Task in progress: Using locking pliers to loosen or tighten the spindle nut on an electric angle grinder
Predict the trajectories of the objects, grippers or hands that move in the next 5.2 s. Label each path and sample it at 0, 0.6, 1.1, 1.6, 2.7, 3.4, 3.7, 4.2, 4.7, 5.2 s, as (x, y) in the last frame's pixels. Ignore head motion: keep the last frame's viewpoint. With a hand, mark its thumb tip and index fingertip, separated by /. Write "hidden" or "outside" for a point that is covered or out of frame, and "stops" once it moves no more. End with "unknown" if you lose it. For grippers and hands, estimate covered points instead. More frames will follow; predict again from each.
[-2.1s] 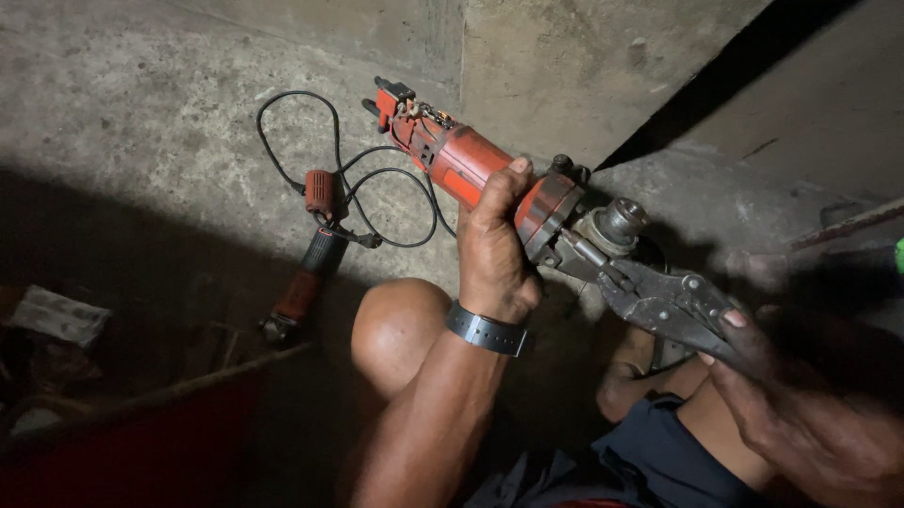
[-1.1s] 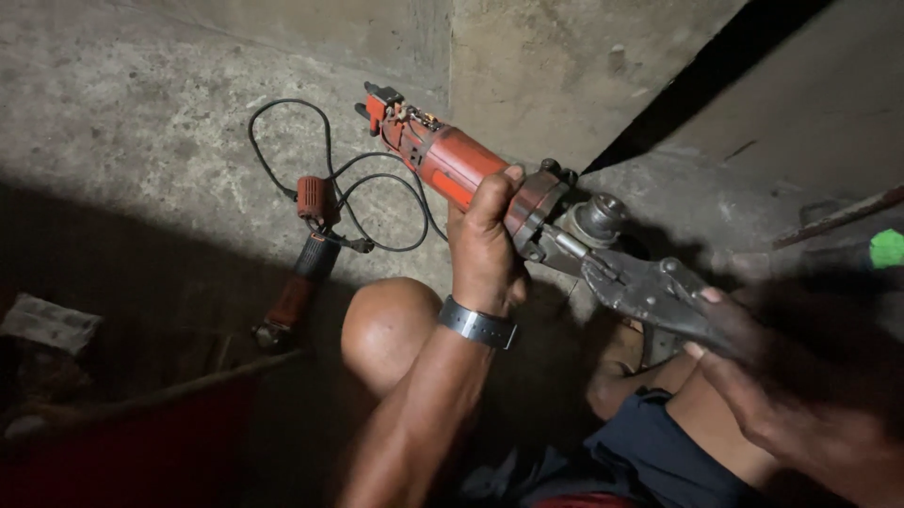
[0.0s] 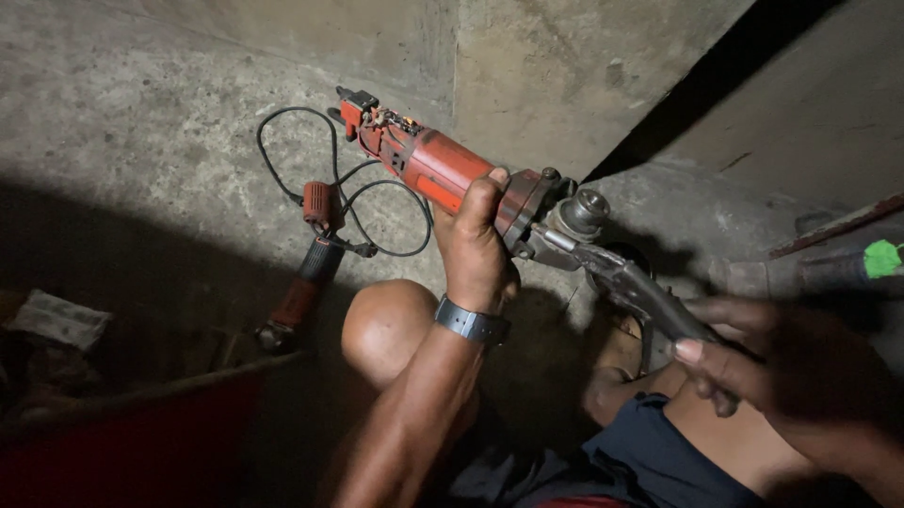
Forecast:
red angle grinder with metal gear head: (469, 181) (472, 185) (478, 193) (482, 194) (486, 194) (490, 191) (473, 191) (479, 182) (474, 192) (490, 188)
locking pliers with clamped bit: (654, 308) (658, 326) (662, 302) (669, 297) (671, 296) (672, 297) (656, 295) (663, 314) (671, 308) (676, 293)
left hand: (487, 182)/(483, 172) (489, 181)/(485, 173) (491, 182)/(502, 179) (498, 184)/(502, 184) (506, 187)/(500, 184) (510, 186)/(508, 184) (495, 186)/(494, 180) (503, 182)/(495, 170) (491, 179)/(497, 181) (508, 183)/(509, 177)
right hand: (694, 355)/(682, 337) (703, 342)/(663, 363) (699, 350)/(709, 299) (751, 352)/(712, 315) (714, 350)/(721, 288) (710, 346)/(716, 283) (698, 356)/(691, 313) (704, 327)/(681, 373) (704, 354)/(707, 296) (717, 364)/(725, 305)

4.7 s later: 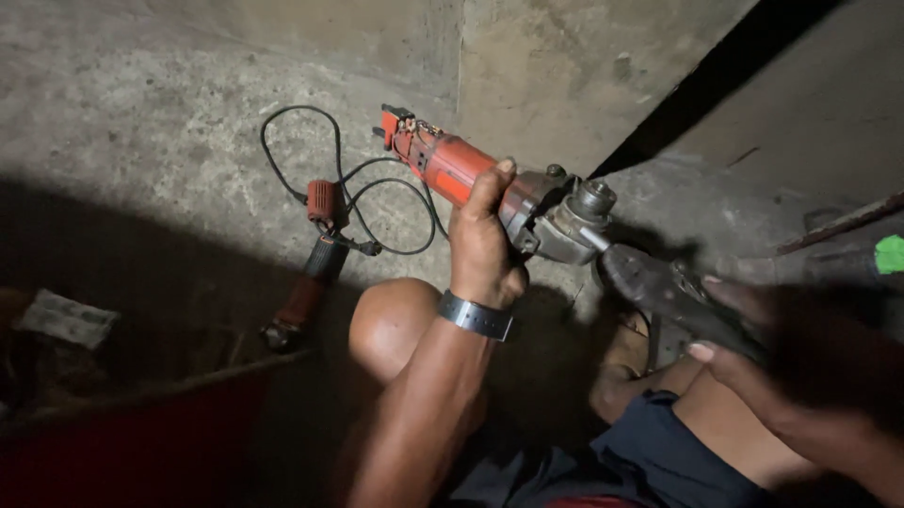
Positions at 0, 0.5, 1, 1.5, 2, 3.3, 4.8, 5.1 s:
red angle grinder with metal gear head: (480, 183) (496, 180) (497, 178) (483, 173) (483, 176) (493, 182) (504, 182) (504, 179)
locking pliers with clamped bit: (678, 301) (682, 287) (681, 287) (671, 284) (663, 265) hidden (680, 280) (680, 276)
left hand: (497, 170)/(503, 173) (515, 175)/(515, 169) (516, 175)/(516, 171) (510, 173)/(505, 170) (502, 168)/(497, 167) (513, 166)/(511, 168) (525, 174)/(521, 175) (525, 175)/(520, 175)
right hand: (711, 347)/(715, 289) (722, 357)/(731, 298) (737, 356)/(723, 312) (714, 340)/(717, 268) (718, 306)/(711, 243) unknown

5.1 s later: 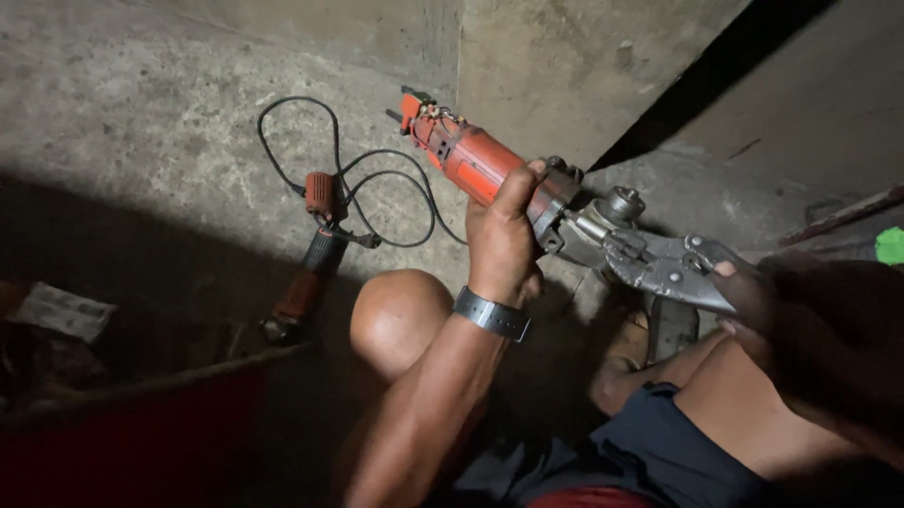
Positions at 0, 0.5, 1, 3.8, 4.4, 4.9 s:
red angle grinder with metal gear head: (504, 176) (498, 174) (497, 176) hidden hidden (194, 301)
locking pliers with clamped bit: (682, 272) (672, 280) (680, 282) (525, 332) stops
small metal screw: hidden hidden hidden hidden (500, 233) (513, 209)
right hand: (740, 319)/(719, 268) (722, 338)/(709, 292) (729, 318)/(697, 309) (520, 331)/(521, 320) (497, 244)/(504, 234) (495, 246)/(503, 240)

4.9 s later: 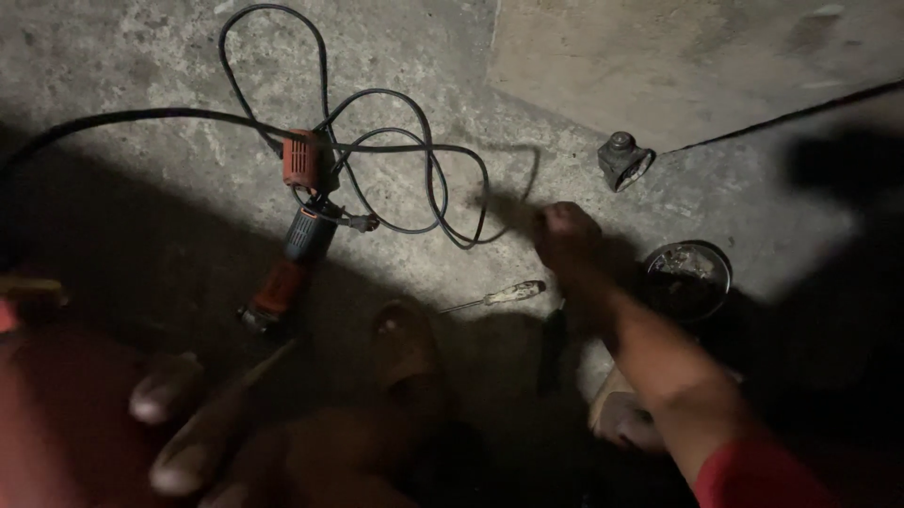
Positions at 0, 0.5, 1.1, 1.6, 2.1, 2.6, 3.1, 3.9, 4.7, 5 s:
red angle grinder with metal gear head: (64, 423) (307, 329) (514, 317) (506, 320) (528, 325) (560, 335) (548, 320) (542, 313) (544, 313) (536, 302)
small metal screw: (568, 195) (603, 167) (856, 320) (792, 330) (688, 445) (765, 467) (761, 435) (733, 395) (733, 377) (722, 382)
left hand: outside/(77, 389) (243, 355)/(342, 271) (475, 308)/(583, 279) (453, 287)/(557, 281) (463, 296)/(586, 306) (546, 371)/(599, 329) (557, 359)/(591, 325) (547, 354)/(584, 315) (573, 346)/(571, 290) (565, 332)/(563, 273)
right hand: (534, 228)/(545, 221) (615, 184)/(610, 154) (900, 339)/(902, 307) (828, 346)/(816, 329) (724, 464)/(729, 448) (785, 494)/(814, 484) (791, 458)/(810, 458) (757, 418)/(772, 404) (762, 386)/(734, 387) (733, 387)/(748, 386)

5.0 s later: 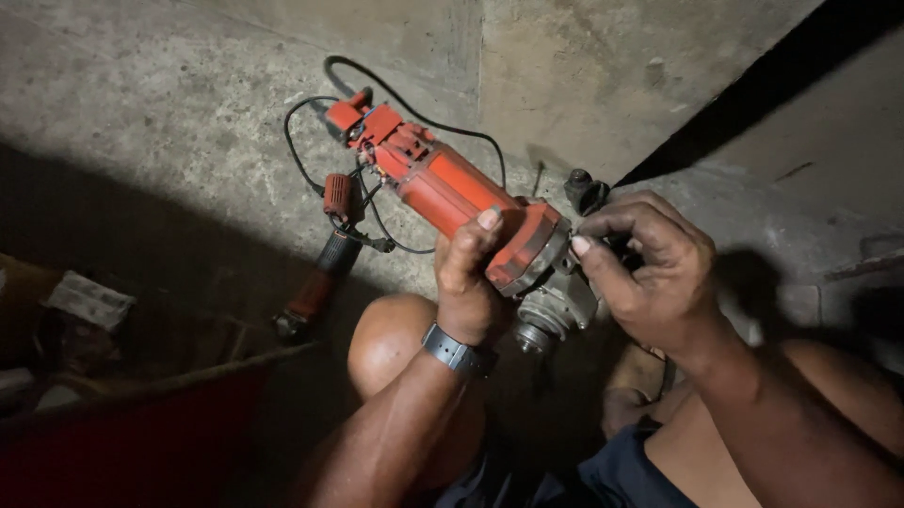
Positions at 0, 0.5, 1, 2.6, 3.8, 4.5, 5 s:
red angle grinder with metal gear head: (473, 212) (477, 214) (478, 214) (442, 223) (479, 223) (366, 264) (255, 347)
left hand: (487, 220)/(491, 201) (494, 226)/(490, 202) (487, 221)/(493, 205) (431, 216)/(461, 209) (501, 234)/(502, 213) (350, 291)/(360, 267) (232, 449)/(212, 436)
right hand: (578, 236)/(585, 234) (584, 229)/(582, 236) (593, 234)/(594, 248) (692, 289)/(686, 253) (584, 248)/(584, 247) (588, 234)/(586, 227) (554, 268)/(560, 266)

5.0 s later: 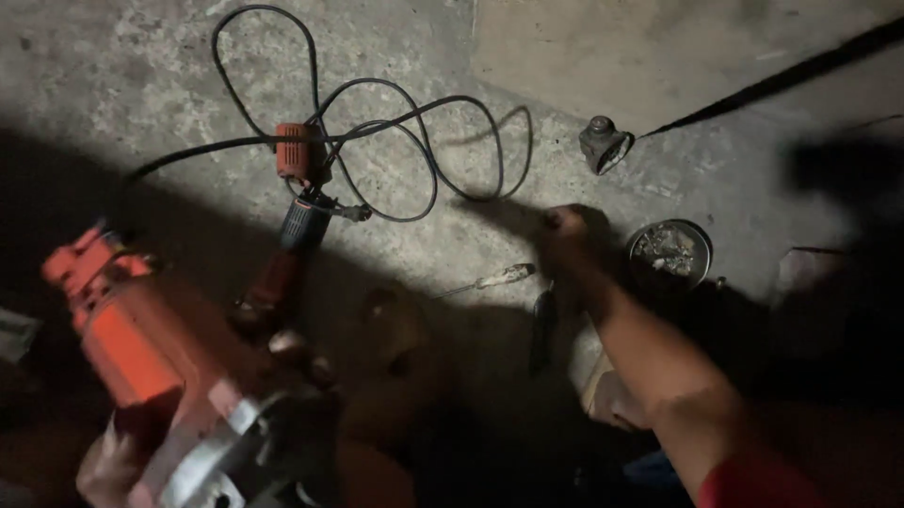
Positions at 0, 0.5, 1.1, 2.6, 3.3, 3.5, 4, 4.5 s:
red angle grinder with metal gear head: (177, 374) (208, 337) (385, 264) (406, 247) (415, 244) (413, 250) (423, 243) (440, 248)
locking pliers with clamped bit: (542, 327) (530, 308) (571, 307) (704, 442) (701, 455) (698, 446) (701, 417) (713, 415)
left hand: (162, 506)/(133, 495) (153, 365)/(174, 335) (355, 235)/(390, 219) (390, 258)/(442, 212) (401, 258)/(451, 213) (398, 263)/(452, 213) (421, 254)/(456, 210) (459, 280)/(466, 233)
right hand: (538, 231)/(545, 228) (538, 303)/(551, 289) (588, 245)/(586, 236) (707, 479)/(728, 417) (704, 491)/(703, 486) (702, 473)/(731, 423) (723, 468)/(709, 455) (757, 453)/(700, 408)

